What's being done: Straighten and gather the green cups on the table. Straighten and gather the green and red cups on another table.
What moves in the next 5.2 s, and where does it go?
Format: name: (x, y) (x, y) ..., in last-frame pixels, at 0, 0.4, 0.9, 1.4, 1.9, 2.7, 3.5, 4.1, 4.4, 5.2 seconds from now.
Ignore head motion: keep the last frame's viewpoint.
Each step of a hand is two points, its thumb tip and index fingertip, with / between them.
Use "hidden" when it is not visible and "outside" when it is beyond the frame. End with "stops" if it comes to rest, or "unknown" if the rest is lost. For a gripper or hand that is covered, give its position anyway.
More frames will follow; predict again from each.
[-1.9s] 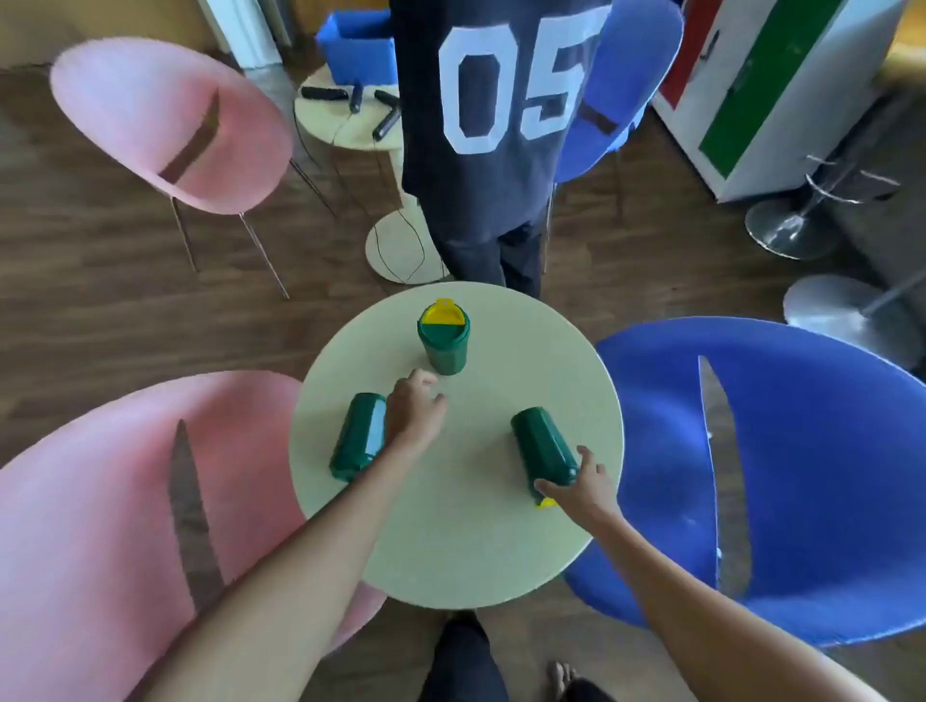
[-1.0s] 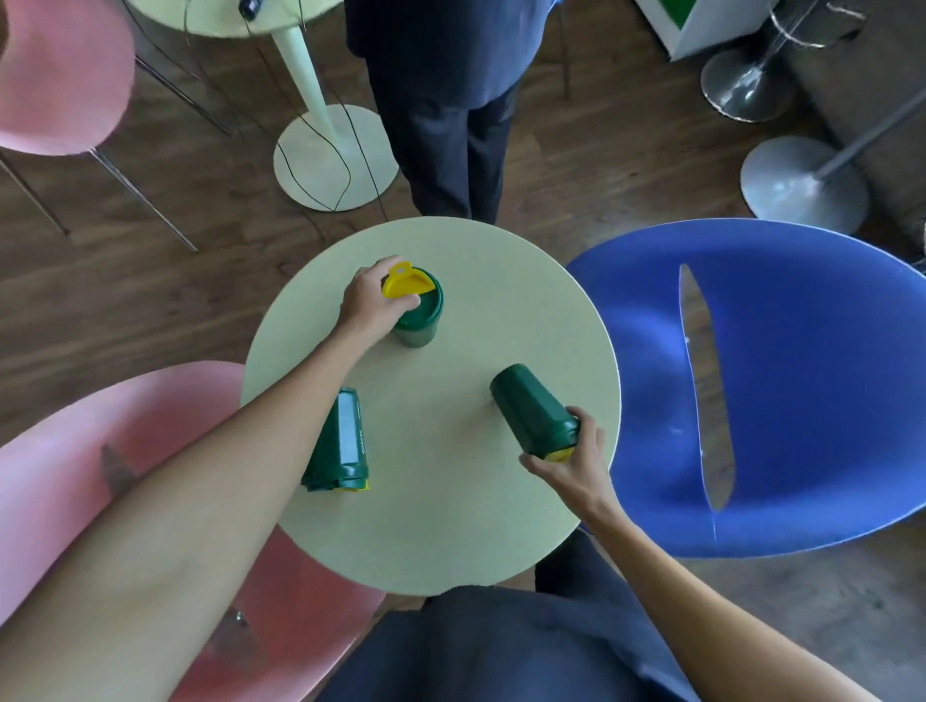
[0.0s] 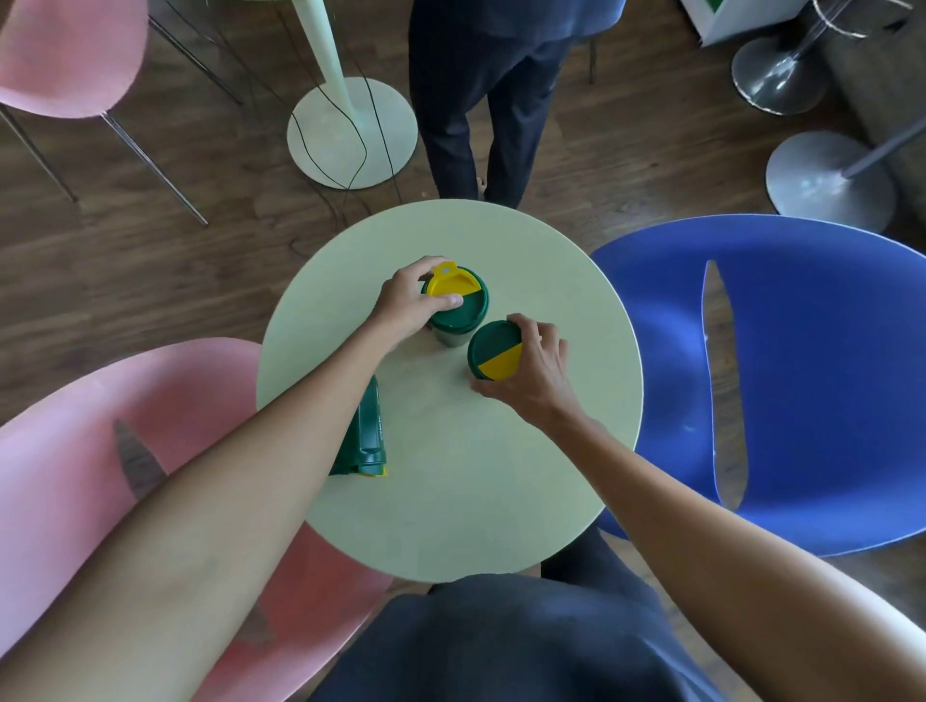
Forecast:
green cup with yellow lid flap: (363, 431) (363, 431) (358, 426) (353, 426) (405, 392) (425, 379) (432, 380) (509, 417) hidden hidden
left hand: (459, 298)/(449, 260) (458, 297)/(448, 259) (361, 382)/(343, 372) (390, 457)/(336, 450) (449, 392)/(380, 367) (434, 370)/(411, 360) (428, 357)/(392, 342) (831, 400)/(837, 394) outside outside
right hand: (472, 383)/(508, 318) (466, 381)/(506, 318) (470, 380)/(505, 322) (475, 380)/(509, 322) (475, 378)/(511, 322) (494, 392)/(510, 323) (487, 375)/(526, 320) (917, 424)/(898, 404) outside outside

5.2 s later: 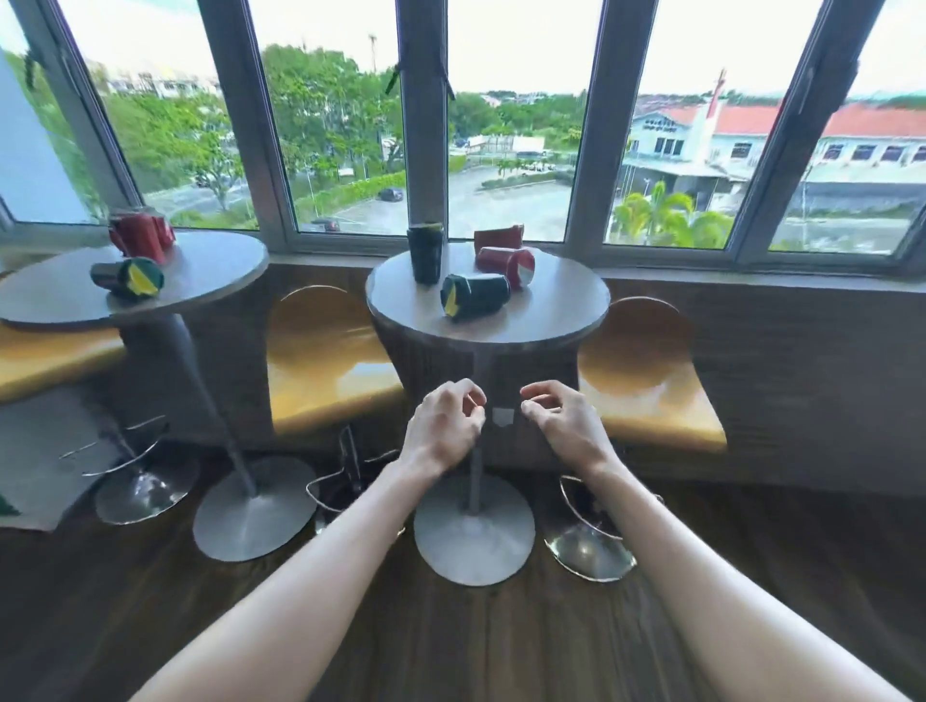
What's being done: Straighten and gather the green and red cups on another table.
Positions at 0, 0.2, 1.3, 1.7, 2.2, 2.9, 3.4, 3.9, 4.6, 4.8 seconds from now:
green cup with yellow lid flap: (475, 295) (475, 295) (476, 282) (486, 268) (486, 268) (484, 275) (484, 273) (485, 273) (504, 269) (510, 267)
red cup with white lid flap: (506, 265) (506, 265) (505, 260) (509, 257) (509, 256) (510, 258) (509, 239) (502, 242) (508, 238) (506, 236)
left hand: (480, 410)/(485, 408) (457, 334)/(460, 332) (477, 295)/(457, 252) (495, 269)/(485, 235) (498, 276)/(474, 236) (494, 292)/(478, 278) (493, 289)/(478, 273) (495, 290)/(475, 274) (512, 285)/(493, 271) (518, 282)/(498, 267)
right hand: (525, 406)/(518, 399) (510, 334)/(506, 328) (502, 272)/(528, 258) (502, 272)/(527, 256) (500, 271)/(529, 259) (501, 273)/(529, 260) (503, 250)/(510, 234) (501, 240)/(521, 236) (512, 232)/(506, 222) (511, 229)/(505, 220)

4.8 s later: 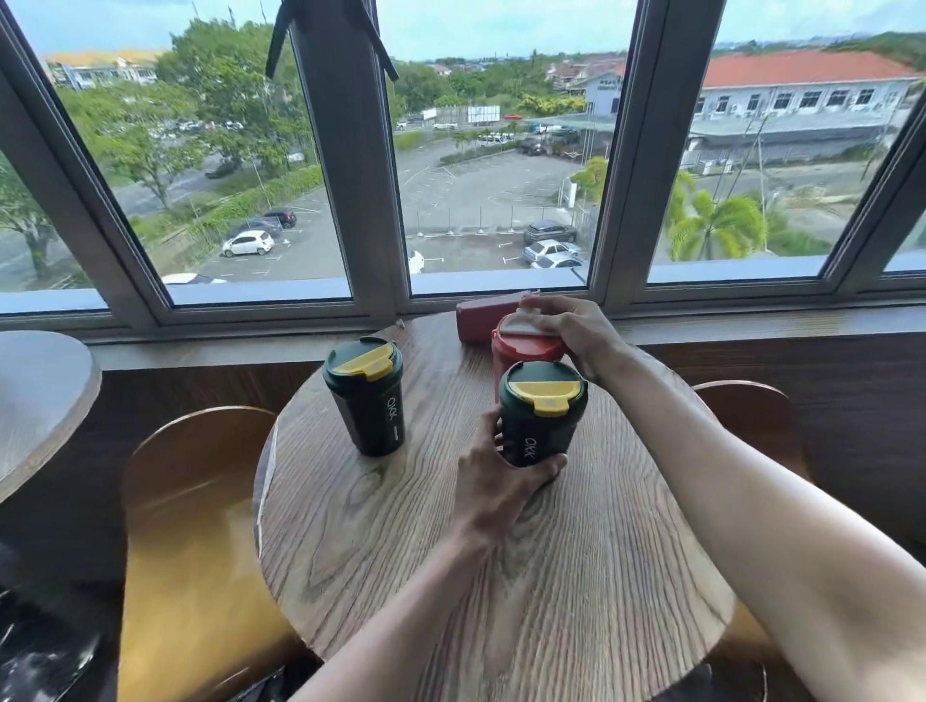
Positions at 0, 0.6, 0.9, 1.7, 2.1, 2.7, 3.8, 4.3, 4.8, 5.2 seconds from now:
green cup with yellow lid flap: (368, 395) (368, 395) (368, 395) (453, 436) stops
red cup with white lid flap: (527, 347) (523, 346) (523, 346) (523, 346) (523, 346) (525, 350) (523, 349) (523, 347) (523, 345) (489, 345)
red cup with white lid flap: (491, 318) (491, 318) (491, 318) (491, 318) (491, 318) (492, 313) (443, 328) (445, 343) (448, 359) (444, 367)
left hand: (567, 462)/(515, 411) (520, 436)/(465, 396) (385, 411)/(317, 385) (477, 484)/(449, 425) (473, 453)/(451, 407) (475, 307)/(471, 294) (449, 348)/(460, 304) unknown
right hand: (531, 324)/(519, 308) (529, 322)/(529, 296) (540, 366)/(532, 347) (546, 365)/(536, 349) (543, 353)/(536, 339) (527, 333)/(526, 320) (527, 331)/(530, 320) (527, 329)/(534, 323) (525, 327)/(537, 321) (483, 298)/(498, 283)

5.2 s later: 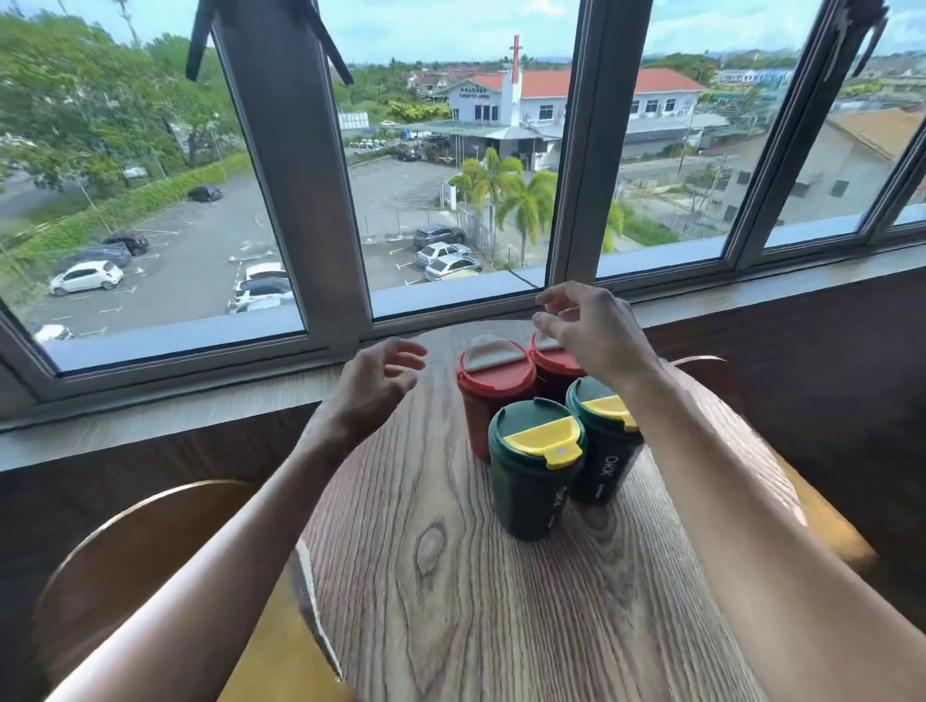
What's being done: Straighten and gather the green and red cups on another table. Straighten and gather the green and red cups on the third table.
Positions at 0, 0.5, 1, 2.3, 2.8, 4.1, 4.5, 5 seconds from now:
left hand: (411, 373)/(425, 354) (176, 494)/(188, 477) outside outside outside outside outside outside
right hand: (534, 316)/(538, 298) (231, 462)/(224, 440) outside outside outside outside outside outside

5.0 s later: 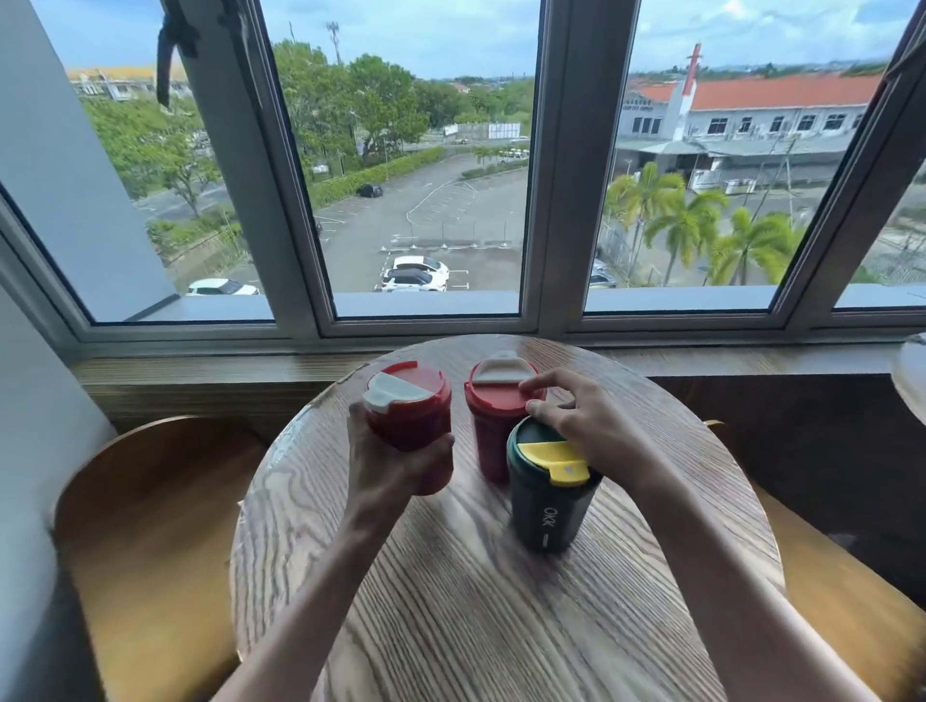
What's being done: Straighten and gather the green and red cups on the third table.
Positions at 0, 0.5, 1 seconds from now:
red cup with white lid flap: (411, 424) (449, 468) (451, 469)
left hand: (454, 445)/(389, 404) (510, 496)/(409, 435) (491, 524)/(432, 462)
right hand: (523, 404)/(513, 387) (574, 366)/(554, 366) (536, 550)/(565, 472)

